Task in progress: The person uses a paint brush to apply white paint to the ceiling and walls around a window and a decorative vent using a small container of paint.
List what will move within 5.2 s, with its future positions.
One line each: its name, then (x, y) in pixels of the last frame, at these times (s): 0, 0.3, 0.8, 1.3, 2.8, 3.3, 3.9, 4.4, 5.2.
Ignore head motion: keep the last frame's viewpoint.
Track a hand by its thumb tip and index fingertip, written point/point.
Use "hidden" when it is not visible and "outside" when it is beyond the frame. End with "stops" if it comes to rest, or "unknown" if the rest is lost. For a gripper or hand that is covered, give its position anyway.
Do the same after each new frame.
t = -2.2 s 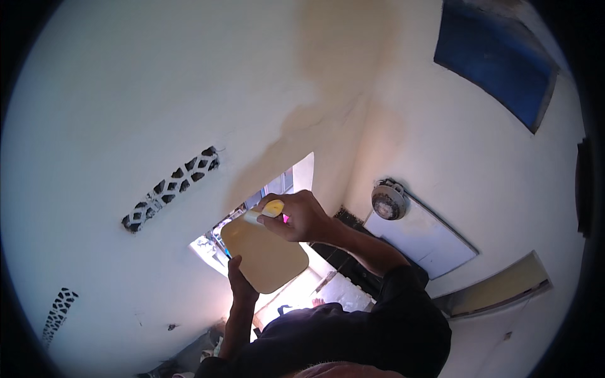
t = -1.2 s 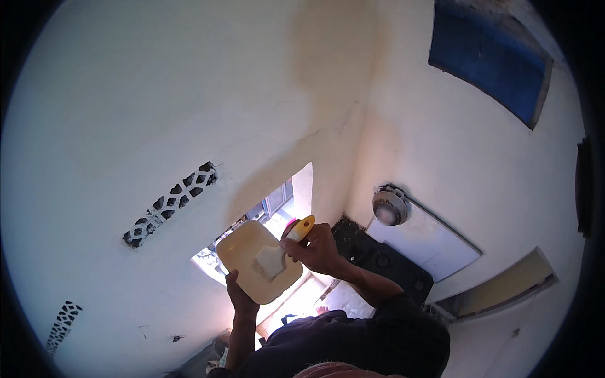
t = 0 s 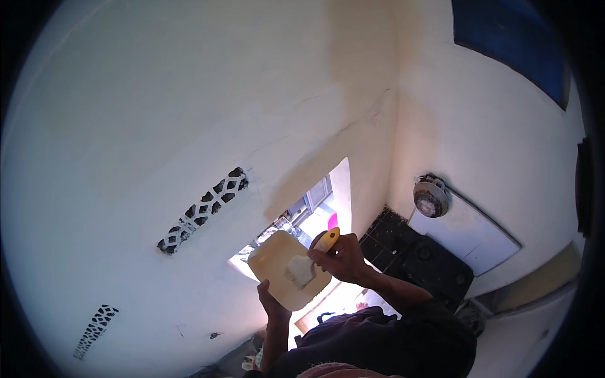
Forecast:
yellow-handled paint brush: (313, 255) (313, 258) (312, 260) (308, 260) (317, 253) (294, 239) (291, 234) (299, 276) (304, 242)
left hand: (263, 280)/(279, 265) (267, 282)/(280, 269) (266, 285)/(279, 270) (263, 287)/(276, 270) (269, 280)/(286, 269) (273, 278)/(288, 269) (273, 276)/(291, 269) (269, 275)/(287, 264) (274, 277)/(289, 269)
right hand: (311, 252)/(314, 252) (311, 254)/(313, 254) (310, 255)/(312, 256) (308, 255)/(309, 254) (316, 248)/(316, 248) (294, 244)/(296, 234) (290, 239)/(290, 231) (297, 272)/(300, 271) (297, 245)/(300, 239)

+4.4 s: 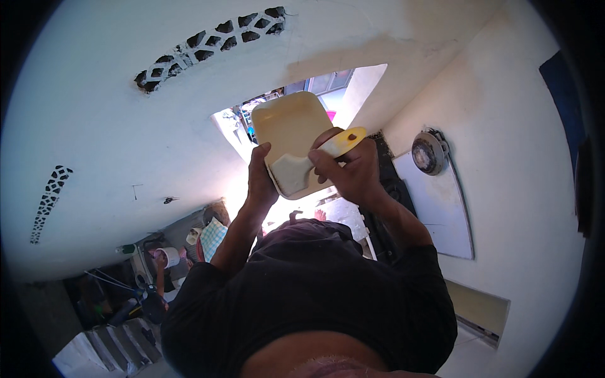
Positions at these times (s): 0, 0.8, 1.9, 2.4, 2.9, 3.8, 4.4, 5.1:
cream plastic paint container: (296, 145) (302, 148) (294, 143) (301, 154) (295, 144) (242, 166) (224, 171) (229, 171)
yellow-handled paint brush: (315, 160) (344, 119) (326, 144) (308, 102) (315, 157) outside outside (147, 33)
left hand: (266, 145)/(289, 139) (269, 149)/(289, 146) (260, 143)/(282, 134) (266, 149)/(287, 143) (262, 145)/(284, 138) (211, 175)/(229, 161) (194, 180)/(214, 164) (198, 181)/(215, 166)
right hand: (315, 153)/(317, 153) (334, 119)/(339, 113) (330, 135)/(329, 137) (317, 113)/(317, 99) (317, 150)/(318, 151) outside outside (155, 36)/(158, 19)

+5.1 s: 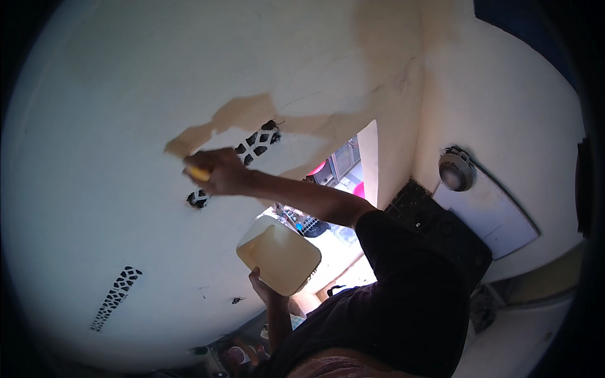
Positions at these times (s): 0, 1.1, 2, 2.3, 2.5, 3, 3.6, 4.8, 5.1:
cream plastic paint container: (279, 255) (273, 249) (281, 248) (282, 249) (279, 252) (274, 252) (309, 231) (329, 227) (327, 227)
yellow-handled paint brush: (189, 165) (253, 90) (233, 114) (329, 58) (229, 114) (290, 75) (337, 129) (305, 193) (301, 194)
left hand: (255, 267)/(267, 253) (253, 259)/(264, 249) (255, 259)/(272, 246) (258, 261)/(272, 249) (255, 263)/(270, 250) (251, 262)/(264, 249) (291, 242)/(302, 236) (302, 233)/(317, 225) (301, 233)/(315, 226)
right hand: (195, 167)/(193, 155) (255, 93)/(258, 89) (237, 119)/(238, 112) (319, 57)/(324, 58) (226, 121)/(225, 109) (290, 74)/(294, 78) (333, 122)/(336, 124) (314, 196)/(309, 189) (311, 200)/(309, 192)

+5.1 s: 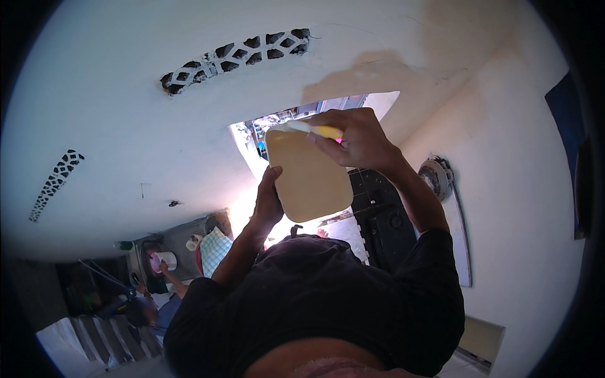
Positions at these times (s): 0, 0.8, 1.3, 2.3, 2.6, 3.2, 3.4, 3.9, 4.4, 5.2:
cream plastic paint container: (308, 173) (297, 167) (294, 175) (292, 172) (287, 165) (294, 169) (295, 169) (296, 175) (288, 164) (295, 170)
yellow-handled paint brush: (305, 128) (334, 153) (307, 119) (316, 140) (304, 177) (322, 121) (313, 128) (287, 132) (305, 176) (313, 132)
left hand: (277, 167)/(295, 166) (265, 167)/(287, 159) (266, 174)/(283, 167) (263, 173)/(281, 168) (258, 166)/(282, 160) (265, 170)/(283, 164) (263, 169)/(282, 164) (264, 170)/(285, 166) (260, 165)/(283, 156) (263, 170)/(282, 166)
right hand: (314, 140)/(315, 130) (337, 143)/(336, 144) (313, 130)/(321, 123) (313, 150)/(318, 142) (304, 177)/(305, 170) (319, 128)/(326, 123) (313, 132)/(321, 126) (293, 140)/(291, 129) (300, 177)/(303, 170) (316, 133)/(323, 126)

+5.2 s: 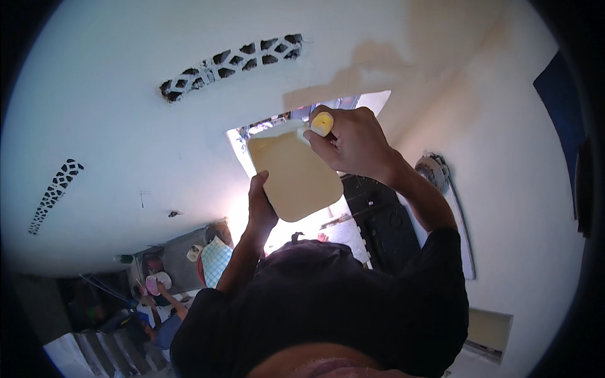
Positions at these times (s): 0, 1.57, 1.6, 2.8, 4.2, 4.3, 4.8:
cream plastic paint container: (295, 170) (297, 173) (297, 173) (300, 172) (265, 172) stops
yellow-handled paint brush: (313, 129) (314, 115) (313, 115) (311, 121) (267, 126) (258, 130) (270, 149)
left hand: (264, 171)/(283, 166) (263, 170)/(285, 166) (263, 170)/(285, 166) (266, 169)/(286, 162) (234, 175)/(255, 165) stops
right hand: (316, 130)/(322, 123) (313, 120)/(318, 114) (312, 121)/(317, 113) (314, 127)/(315, 119) (270, 128)/(271, 120) (264, 135)/(261, 124) (270, 153)/(271, 146)

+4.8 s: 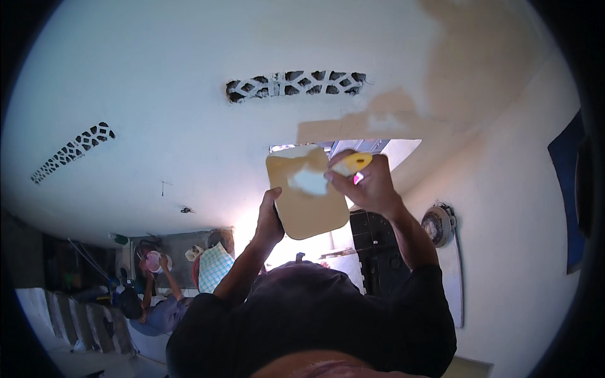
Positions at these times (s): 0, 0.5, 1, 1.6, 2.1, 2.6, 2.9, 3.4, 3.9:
cream plastic paint container: (307, 192) (293, 194) (270, 196) (248, 201) (256, 197) (267, 196) (270, 197) (275, 200) (253, 199)
yellow-handled paint brush: (330, 174) (358, 135) (385, 90) (306, 81) (340, 81) (431, 94) (374, 84) (436, 95) (269, 78)
left hand: (278, 190)/(297, 184) (265, 193)/(282, 185) (240, 198)/(257, 190) (219, 204)/(236, 194) (225, 201)/(242, 188) (236, 200)/(253, 189) (241, 201)/(259, 190) (243, 205)/(262, 194) (224, 206)/(240, 195)
right hand: (329, 178)/(331, 172) (369, 130)/(365, 125) (387, 91)/(389, 87) (306, 90)/(314, 79) (331, 85)/(339, 74) (427, 93)/(428, 94) (365, 85)/(373, 78) (431, 94)/(435, 92) (275, 86)/(280, 75)

